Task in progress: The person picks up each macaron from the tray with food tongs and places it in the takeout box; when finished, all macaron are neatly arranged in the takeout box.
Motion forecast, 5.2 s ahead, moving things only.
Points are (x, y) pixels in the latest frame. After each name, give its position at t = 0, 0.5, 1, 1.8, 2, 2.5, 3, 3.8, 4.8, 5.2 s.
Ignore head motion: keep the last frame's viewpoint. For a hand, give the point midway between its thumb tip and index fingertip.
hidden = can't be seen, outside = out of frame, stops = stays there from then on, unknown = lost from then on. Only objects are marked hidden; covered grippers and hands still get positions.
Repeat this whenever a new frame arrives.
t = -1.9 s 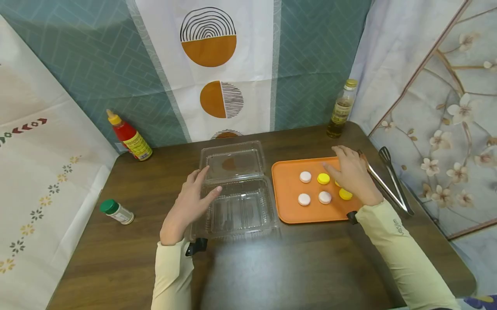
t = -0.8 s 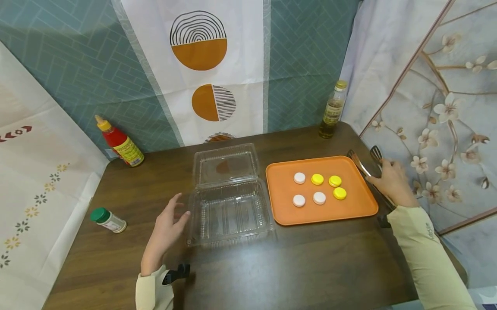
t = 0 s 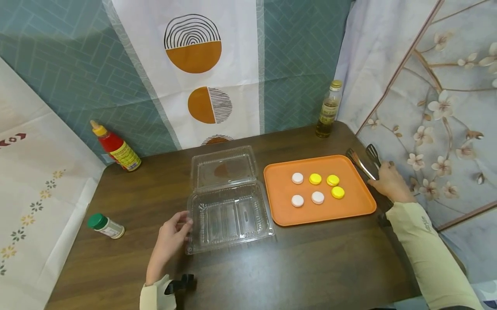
metal food tongs: (373, 173) (382, 170) (379, 170) (362, 184) (360, 184) (354, 177) (335, 166) (283, 158) (240, 184) (233, 194)
yellow macaron: (332, 180) (332, 180) (332, 180) (332, 180) (333, 179) (330, 171) (313, 160) (267, 157) (223, 194) (218, 208)
left hand: (188, 218) (188, 219) (189, 219) (189, 218) (190, 218) (190, 218) (190, 221) (192, 223) stops
right hand: (377, 173) (384, 175) (380, 178) (364, 190) (364, 192) (360, 186) (338, 174) (296, 165) (252, 196) (243, 204)

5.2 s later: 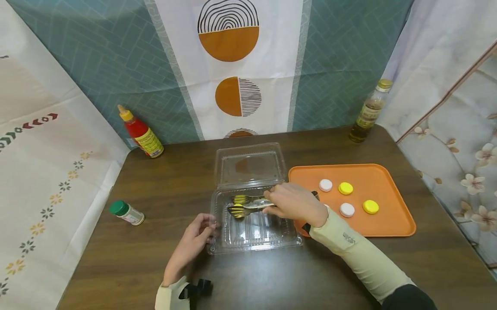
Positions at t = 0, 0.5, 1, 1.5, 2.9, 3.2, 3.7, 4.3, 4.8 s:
metal food tongs: (261, 203) (260, 203) (271, 194) (305, 188) (371, 196) (370, 195) (366, 184) (343, 179) (323, 184)
yellow macaron: (346, 188) (346, 188) (346, 188) (346, 188) (346, 188) (346, 185) (341, 173) (316, 170) (295, 176)
right hand: (266, 209) (264, 208) (277, 201) (311, 195) (376, 208) (379, 211) (373, 199) (347, 192) (326, 194)

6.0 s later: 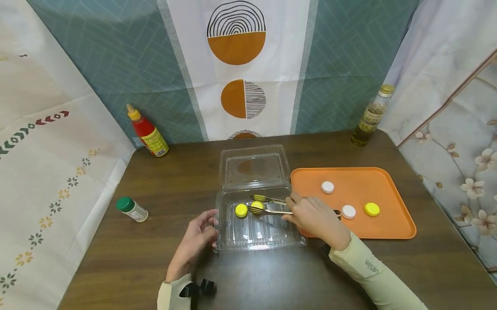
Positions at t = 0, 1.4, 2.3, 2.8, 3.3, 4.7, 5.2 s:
metal food tongs: (280, 207) (312, 189) (347, 185) (352, 189) (353, 190) (321, 191) (302, 203)
pale pink macaron: (328, 187) (328, 187) (328, 187) (328, 187) (329, 186) (294, 184) (275, 202)
right hand: (286, 214) (317, 199) (353, 201) (359, 204) (357, 204) (331, 205) (310, 212)

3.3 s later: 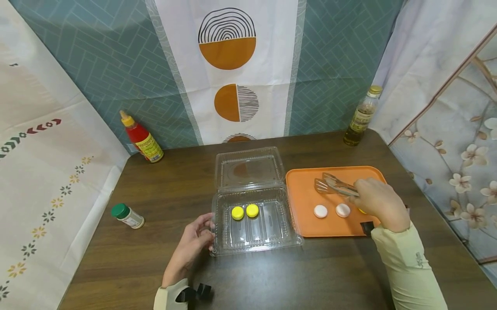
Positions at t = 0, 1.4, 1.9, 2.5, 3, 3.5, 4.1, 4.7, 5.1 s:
metal food tongs: (346, 189) (315, 191) (296, 203) (293, 208) (292, 207) (295, 204) (309, 203) (361, 203) (386, 214)
pale pink macaron: (323, 185) (288, 185) (271, 203) (268, 209) stops
right hand: (351, 202) (325, 204) (305, 212) (300, 219) (300, 219) (301, 214) (320, 217) (368, 220) (394, 230)

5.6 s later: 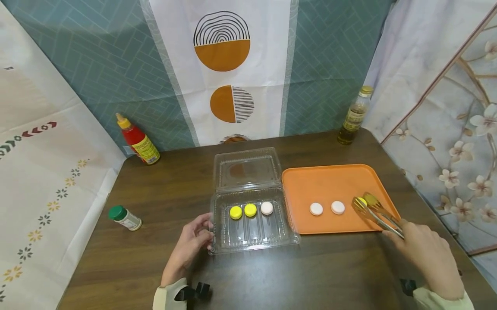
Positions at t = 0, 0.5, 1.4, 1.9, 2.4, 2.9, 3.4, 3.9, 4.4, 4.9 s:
metal food tongs: (384, 217) (380, 208) (359, 179) (340, 177) (309, 183) (284, 198) (268, 215) (263, 224) (263, 225) (267, 217)
yellow macaron: (360, 203) (356, 196) (332, 170) (312, 168) (280, 177) (257, 196) (241, 217) (238, 229) stops
right hand: (392, 234) (388, 225) (361, 194) (342, 189) (313, 196) (288, 204) (275, 221) (268, 232) (268, 231) (273, 224)

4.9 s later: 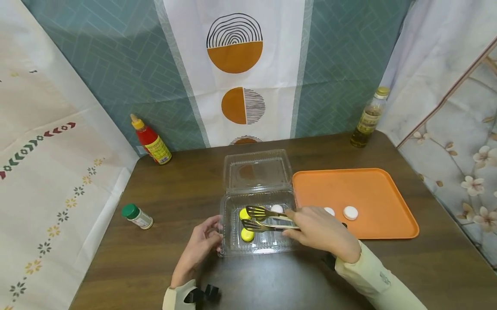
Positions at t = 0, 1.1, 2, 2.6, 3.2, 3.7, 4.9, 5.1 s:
metal food tongs: (277, 220) (339, 207) (377, 222) (378, 226) (368, 205) (347, 190) (291, 220) (289, 225)
pale pink macaron: (350, 213) (350, 213) (350, 213) (351, 212) (339, 193) (316, 180) (264, 224) (262, 231)
right hand: (284, 228) (341, 220) (381, 231) (384, 235) (375, 214) (350, 198) (298, 223) (295, 233)

